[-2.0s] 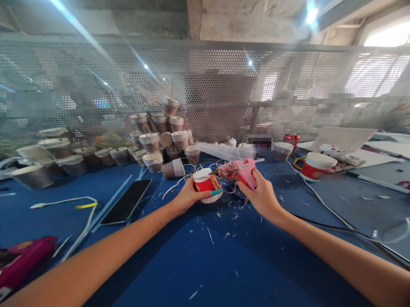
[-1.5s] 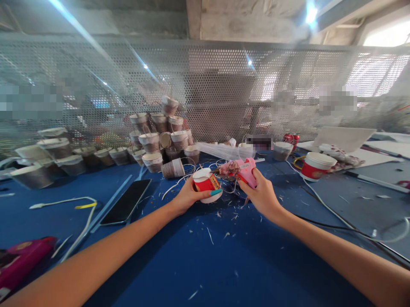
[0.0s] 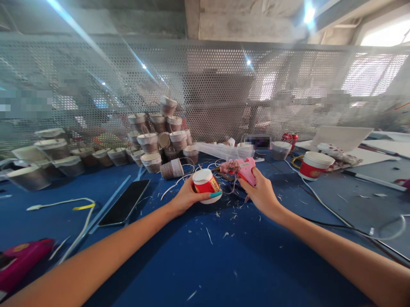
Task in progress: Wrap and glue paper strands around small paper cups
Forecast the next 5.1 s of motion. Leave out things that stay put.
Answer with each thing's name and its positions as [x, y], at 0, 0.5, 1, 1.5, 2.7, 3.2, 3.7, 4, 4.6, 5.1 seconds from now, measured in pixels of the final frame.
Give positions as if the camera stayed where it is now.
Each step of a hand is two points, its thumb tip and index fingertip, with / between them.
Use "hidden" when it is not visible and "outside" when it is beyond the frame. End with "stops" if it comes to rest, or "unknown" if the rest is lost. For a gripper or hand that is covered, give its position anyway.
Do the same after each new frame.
red and white paper cup: [207, 186] [207, 186] [208, 187] [208, 188] [209, 189] [209, 190] [209, 190] [210, 190] [210, 191] [212, 195]
pink hot glue gun: [242, 169] [241, 169] [240, 169] [240, 170] [268, 160] [273, 167] [282, 180] stops
thin brown paper strand: hidden hidden hidden hidden hidden hidden [225, 200] [225, 181] [227, 178] [226, 178]
left hand: [214, 196]/[210, 177] [213, 197]/[209, 176] [214, 199]/[209, 176] [214, 201]/[211, 177] [213, 201]/[212, 179] [213, 201]/[211, 178] [214, 200]/[213, 181] [214, 201]/[214, 181] [214, 202]/[214, 182] [215, 207]/[217, 184]
right hand: [240, 180]/[249, 182] [241, 180]/[250, 181] [240, 180]/[249, 181] [241, 180]/[249, 182] [265, 168]/[268, 170] [264, 172]/[270, 165] [226, 195]/[229, 209] [231, 182]/[235, 197] [233, 177]/[235, 193] [231, 178]/[234, 192]

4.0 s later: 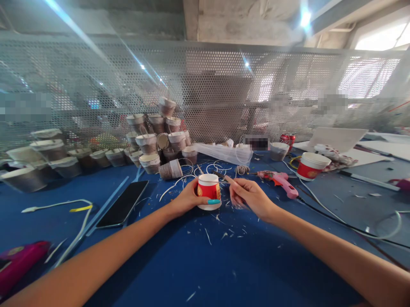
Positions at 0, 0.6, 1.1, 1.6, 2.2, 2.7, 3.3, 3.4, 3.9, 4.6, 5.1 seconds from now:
red and white paper cup: [209, 191] [209, 192] [211, 195] [212, 197] [214, 198] [215, 200] [215, 200] [215, 200] [209, 190] stops
left hand: [213, 202]/[213, 182] [212, 203]/[213, 182] [214, 208]/[216, 184] [215, 213]/[217, 186] [215, 218]/[218, 190] [215, 219]/[220, 190] [215, 221]/[221, 192] [215, 221]/[221, 192] [219, 204]/[210, 182] [217, 202]/[209, 181] [215, 201]/[210, 180]
right hand: [230, 182]/[234, 197] [232, 177]/[234, 193] [230, 179]/[233, 193] [229, 181]/[233, 194] [227, 184]/[234, 197] [226, 185]/[234, 199] [225, 186]/[233, 200] [225, 186]/[233, 200] [247, 176]/[237, 177] [251, 179]/[240, 192] [248, 181]/[236, 195]

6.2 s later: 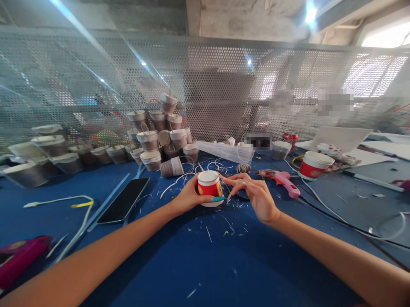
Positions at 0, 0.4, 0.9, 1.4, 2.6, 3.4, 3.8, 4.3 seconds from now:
thin brown paper strand: hidden hidden hidden hidden [220, 188] [222, 182] [225, 178] [225, 178]
left hand: [216, 200]/[213, 176] [215, 200]/[213, 177] [216, 202]/[214, 177] [213, 196]/[211, 174] [212, 197]/[213, 182] [210, 200]/[214, 186] [208, 198]/[215, 183] [208, 201]/[220, 184]
right hand: [246, 183]/[233, 195] [247, 181]/[235, 193] [247, 181]/[237, 197] [250, 176]/[245, 180] [224, 192]/[230, 184] [228, 185]/[229, 194] [231, 183]/[232, 191] [231, 182]/[232, 190]

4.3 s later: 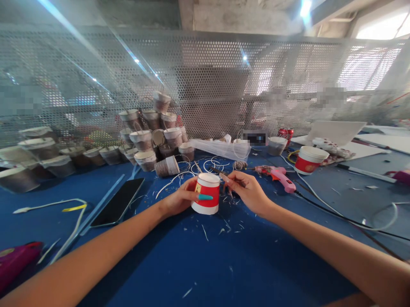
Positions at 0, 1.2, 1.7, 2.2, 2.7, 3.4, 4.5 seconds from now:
red and white paper cup: [206, 194] [208, 198] [200, 188] stops
pink hot glue gun: [277, 175] [277, 175] [277, 175] [269, 170] [244, 163] [235, 165] [239, 163]
left hand: [202, 200]/[214, 182] [203, 205]/[217, 183] [200, 188]/[210, 179] [204, 196]/[207, 178] [204, 192]/[207, 174] stops
right hand: [226, 180]/[226, 188] [224, 182]/[226, 190] [251, 169]/[256, 162] [266, 174]/[280, 169] [241, 172]/[250, 170] [237, 177]/[250, 172] [240, 175]/[252, 171]

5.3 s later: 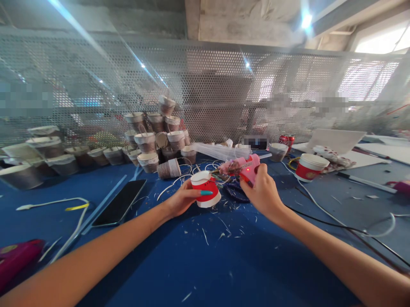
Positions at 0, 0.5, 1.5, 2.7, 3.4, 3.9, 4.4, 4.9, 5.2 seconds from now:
red and white paper cup: [205, 189] [206, 188] [206, 189] [205, 190] [207, 194] [209, 198] [210, 201] [211, 202] [212, 204]
pink hot glue gun: [244, 167] [242, 168] [244, 169] [267, 173] [278, 182] stops
thin brown paper strand: hidden hidden hidden hidden [221, 192] [223, 179] stops
left hand: [205, 194]/[211, 179] [205, 194]/[210, 179] [204, 194]/[210, 178] [205, 194]/[211, 179] [207, 200]/[214, 184] [207, 202]/[215, 184] [207, 206]/[217, 187] [207, 207]/[216, 188] [208, 210]/[218, 192]
right hand: [244, 179]/[253, 175] [242, 180]/[253, 177] [245, 179]/[252, 175] [272, 178]/[281, 171] [219, 204]/[228, 200] [230, 182]/[236, 199] [229, 182]/[237, 196] stops

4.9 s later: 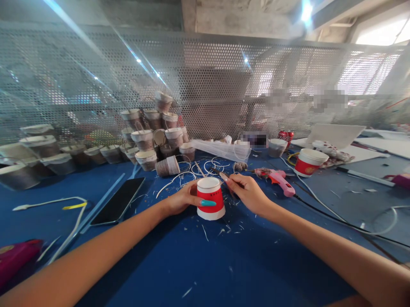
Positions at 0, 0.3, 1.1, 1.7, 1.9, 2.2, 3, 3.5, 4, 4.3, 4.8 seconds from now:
left hand: [205, 204]/[215, 185] [207, 206]/[217, 188] [206, 204]/[217, 184] [214, 206]/[222, 189] [216, 205]/[222, 191] [213, 204]/[220, 189] [216, 198]/[215, 181] [213, 199]/[219, 181] [209, 196]/[219, 182] stops
right hand: [225, 179]/[236, 194] [225, 180]/[236, 193] [225, 181]/[235, 194] [224, 181]/[230, 196] [224, 180]/[229, 196] [224, 181]/[229, 197] [227, 185]/[232, 202] [228, 181]/[230, 196] [229, 179]/[233, 194] stops

